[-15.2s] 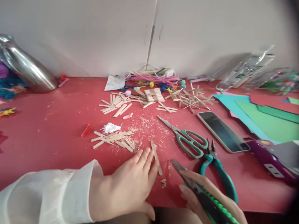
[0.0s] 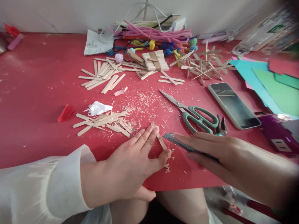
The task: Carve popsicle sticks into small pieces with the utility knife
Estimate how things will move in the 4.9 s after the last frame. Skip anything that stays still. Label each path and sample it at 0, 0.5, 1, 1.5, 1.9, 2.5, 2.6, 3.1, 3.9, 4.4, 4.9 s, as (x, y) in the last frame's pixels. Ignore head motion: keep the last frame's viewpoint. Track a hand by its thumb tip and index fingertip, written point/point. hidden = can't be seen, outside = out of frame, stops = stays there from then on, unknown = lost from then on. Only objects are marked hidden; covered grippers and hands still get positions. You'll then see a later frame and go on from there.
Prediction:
green and black utility knife: (199, 152) (184, 142) (200, 150) (210, 149) (202, 148) (195, 152) (187, 151) (183, 144) (197, 156) (190, 156) (188, 154)
right hand: (193, 148)/(171, 138) (205, 163)/(170, 148) (181, 149)/(172, 155) (180, 148)/(167, 141) (190, 145)/(169, 139) (198, 155)/(175, 154) (201, 160)/(181, 160) (192, 157)/(166, 145) (188, 151)/(166, 143) (213, 166)/(175, 148) (204, 164)/(173, 154)

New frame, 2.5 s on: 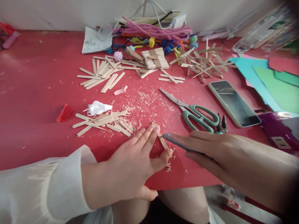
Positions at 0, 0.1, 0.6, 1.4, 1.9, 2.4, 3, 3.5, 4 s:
green and black utility knife: (196, 151) (189, 149) (185, 143) (199, 155) (191, 155) (189, 153) (202, 155) (203, 157) (200, 159)
right hand: (200, 154)/(176, 153) (203, 158)/(182, 159) (193, 156)/(167, 144) (189, 151)/(168, 142) (215, 165)/(176, 147) (206, 163)/(174, 153) (188, 157)/(169, 155) (188, 159)/(168, 137) (200, 156)/(170, 144)

